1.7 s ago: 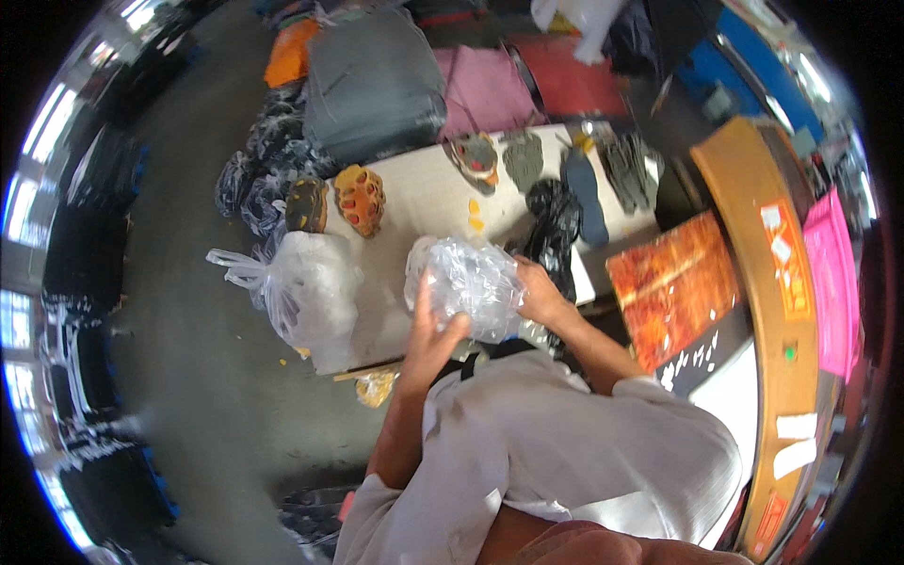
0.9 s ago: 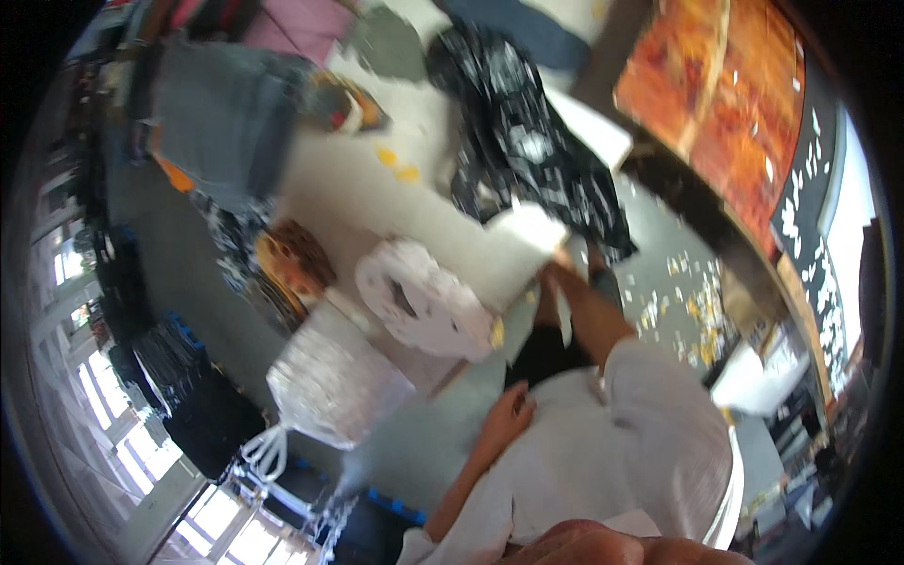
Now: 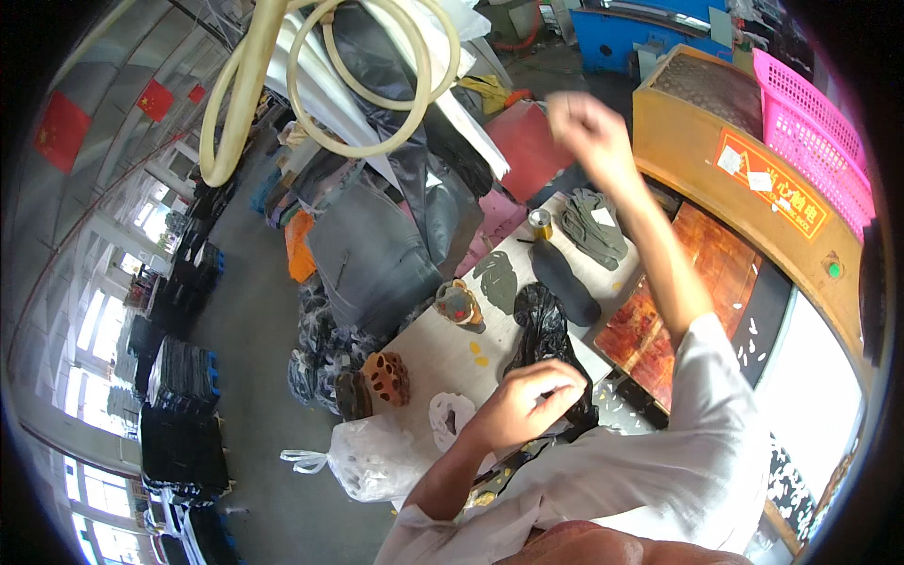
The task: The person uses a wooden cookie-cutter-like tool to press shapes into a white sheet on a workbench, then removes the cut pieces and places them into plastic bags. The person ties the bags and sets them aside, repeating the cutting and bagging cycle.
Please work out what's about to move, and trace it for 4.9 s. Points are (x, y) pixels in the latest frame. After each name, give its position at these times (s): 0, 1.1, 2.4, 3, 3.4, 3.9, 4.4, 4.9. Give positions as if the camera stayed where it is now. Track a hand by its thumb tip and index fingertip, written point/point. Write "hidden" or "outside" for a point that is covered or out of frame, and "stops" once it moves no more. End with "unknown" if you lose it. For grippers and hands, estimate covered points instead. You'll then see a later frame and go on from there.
translucent plastic bag: hidden (521, 472) (512, 502) (504, 502) (446, 498) (487, 482) (448, 408) (467, 425)
left hand: (572, 389)/(574, 386) (489, 448)/(512, 440) (526, 499)/(516, 496) (445, 524)/(455, 517) (408, 515)/(408, 499) (455, 507)/(460, 490) (419, 420)/(427, 417) (440, 456)/(450, 459)
right hand: (558, 122)/(554, 115) (577, 483)/(569, 477) (524, 494)/(527, 494) (554, 438)/(557, 445) (529, 495)/(519, 502) (529, 425)/(511, 416) (473, 380)/(471, 379) (511, 428)/(510, 424)

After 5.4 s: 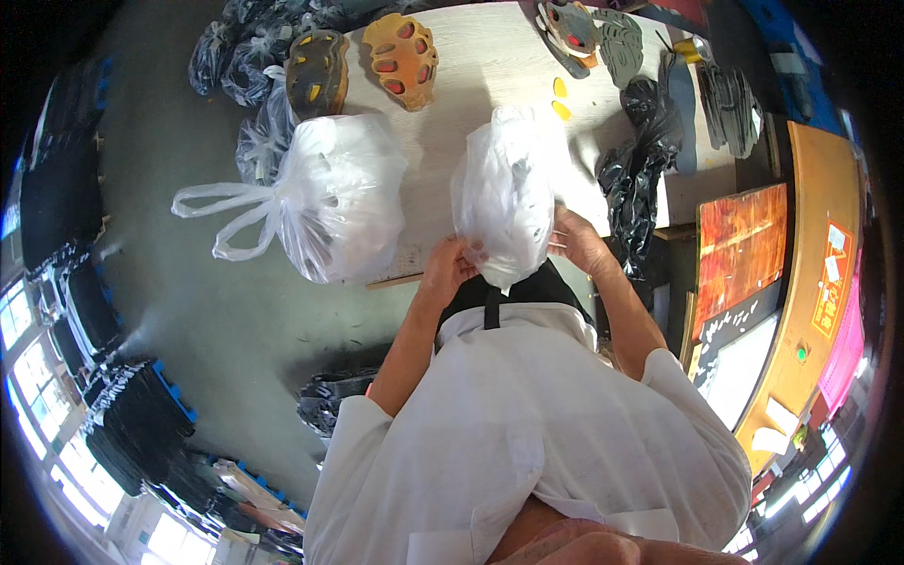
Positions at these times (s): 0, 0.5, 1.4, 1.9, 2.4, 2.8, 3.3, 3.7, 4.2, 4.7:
left hand: (471, 242)/(477, 245) (491, 265)/(488, 265) (481, 248)/(476, 251) (467, 190)/(457, 176) (454, 147)/(458, 164) (458, 154)/(454, 170) (472, 138)/(474, 138) (469, 154)/(469, 160) (469, 154)/(468, 160) (465, 161)/(461, 174)
right hand: (553, 218)/(546, 215) (550, 222)/(550, 217) (516, 211)/(532, 208) (552, 171)/(555, 166) (535, 124)/(541, 132) (532, 196)/(540, 198) (545, 131)/(540, 127) (550, 172)/(559, 166) (565, 178)/(566, 180) (550, 154)/(552, 164)

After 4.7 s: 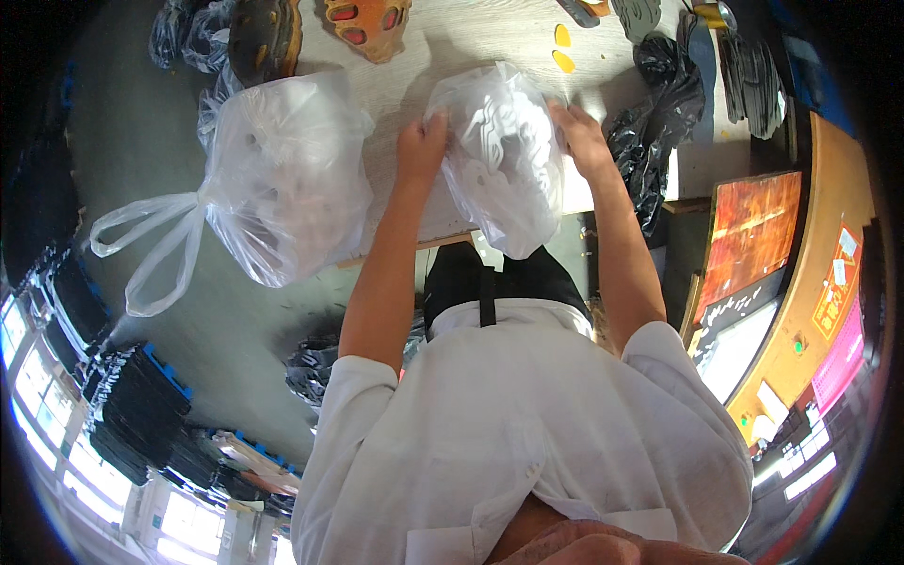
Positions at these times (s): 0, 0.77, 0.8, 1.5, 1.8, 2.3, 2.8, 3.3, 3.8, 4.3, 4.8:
translucent plastic bag: (500, 158) (494, 163) (494, 163) (497, 165) (497, 164) (498, 156) (505, 168) (527, 148) (501, 163) (499, 161) (559, 257)
stack of white cut pieces: (504, 161) (504, 161) (504, 161) (504, 161) (504, 161) (503, 161) (508, 177) (528, 160) (499, 153) (494, 171) (519, 241)
left hand: (446, 118)/(441, 133) (450, 220)/(446, 224) (450, 218)/(447, 223) (454, 200)/(452, 211) (448, 196)/(449, 205) (447, 136)/(452, 145) (447, 134)/(465, 143) (413, 96)/(453, 104) (462, 195)/(439, 180) (466, 251)/(429, 225) (434, 345)/(389, 274)
right hand: (548, 111)/(549, 121) (552, 170)/(536, 169) (550, 171)/(536, 169) (541, 161)/(534, 159) (546, 147)/(560, 150) (535, 130)/(533, 133) (519, 131)/(498, 131) (552, 129)/(530, 96) (568, 156)/(534, 128) (543, 30)/(538, 28) (674, 123)/(658, 118)

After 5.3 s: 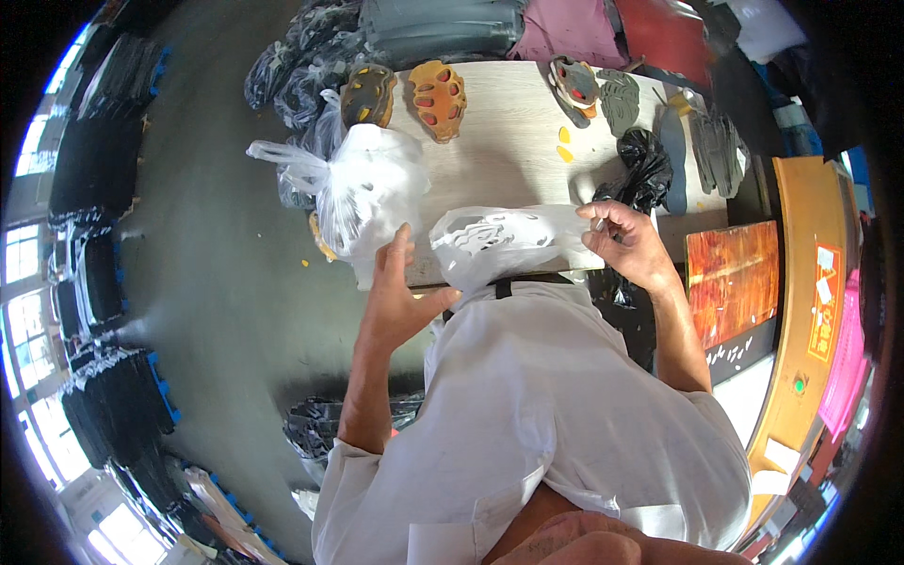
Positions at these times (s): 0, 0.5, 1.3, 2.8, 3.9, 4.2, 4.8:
translucent plastic bag: (501, 243) (538, 231) (495, 261) (493, 247) (491, 248) (494, 248) (495, 255)
stack of white cut pieces: (492, 240) (497, 249) (504, 261) stops
left hand: (449, 288)/(413, 230) (525, 233)/(530, 219) (499, 213)/(509, 207) (474, 220)/(477, 206) (489, 198)/(484, 206) (491, 202)/(485, 207) (480, 206)/(477, 209)
right hand: (586, 238)/(582, 217) (529, 259)/(514, 248) (513, 215)/(504, 211) (509, 190)/(511, 187) (501, 205)/(499, 197) (503, 204)/(499, 197) (482, 227)/(486, 218)

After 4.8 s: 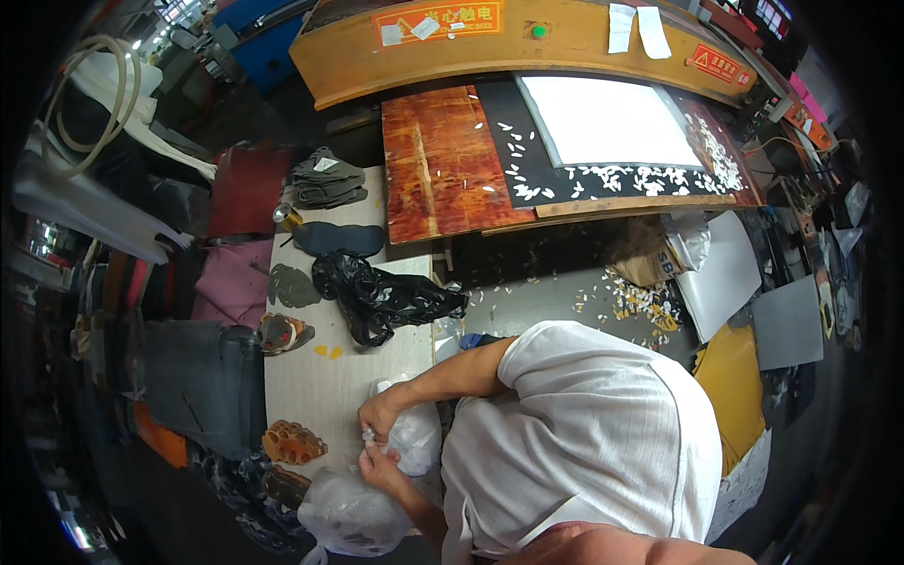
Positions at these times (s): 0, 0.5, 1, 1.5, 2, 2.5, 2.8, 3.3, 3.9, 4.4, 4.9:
left hand: (367, 443)/(372, 442) (366, 442)/(378, 448) (361, 441)/(373, 443) (370, 446)/(379, 452) (370, 446)/(374, 443) (373, 446)/(376, 444) (380, 435)/(380, 430) (384, 447)/(377, 431) (376, 449)/(389, 451) (402, 455)/(405, 446) (384, 413)/(387, 413)
right hand: (383, 446)/(379, 438) (383, 443)/(378, 435) (385, 448)/(385, 441) (377, 439)/(380, 434) (376, 434)/(379, 432) (380, 421)/(387, 419) (382, 423)/(386, 422) (375, 419)/(380, 417) (374, 411)/(370, 414) (366, 393)/(358, 393) (389, 409)/(366, 408)

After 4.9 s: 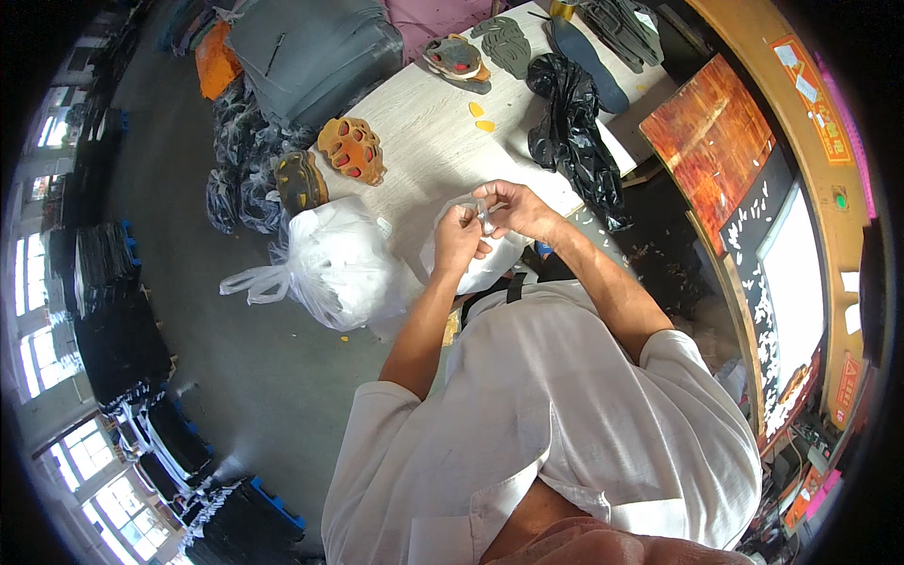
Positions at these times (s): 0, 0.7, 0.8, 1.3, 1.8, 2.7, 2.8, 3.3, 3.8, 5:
translucent plastic bag: (476, 247) (474, 246) (475, 248) (472, 239) (463, 248) (460, 246) (458, 244) (464, 251) (482, 199) (604, 192)
stack of white cut pieces: (477, 254) (477, 254) (477, 254) (477, 254) (477, 254) (477, 254) (477, 254) (477, 254) (457, 199) (602, 193)
left hand: (478, 216)/(479, 219) (470, 207)/(474, 217) (470, 209)/(474, 218) (476, 222)/(478, 230) (442, 229)/(439, 220) (427, 246)/(433, 253) (428, 235)/(438, 241) (463, 225)/(466, 241) (409, 153)/(420, 157) (654, 274)/(651, 269)
right hand: (492, 219)/(473, 196) (479, 221)/(472, 202) (480, 224)/(471, 199) (499, 216)/(493, 214) (495, 226)/(484, 221) (498, 211)/(502, 214) (496, 213)/(501, 216) (493, 218)/(493, 205) (482, 191)/(477, 181) (660, 384)/(660, 383)

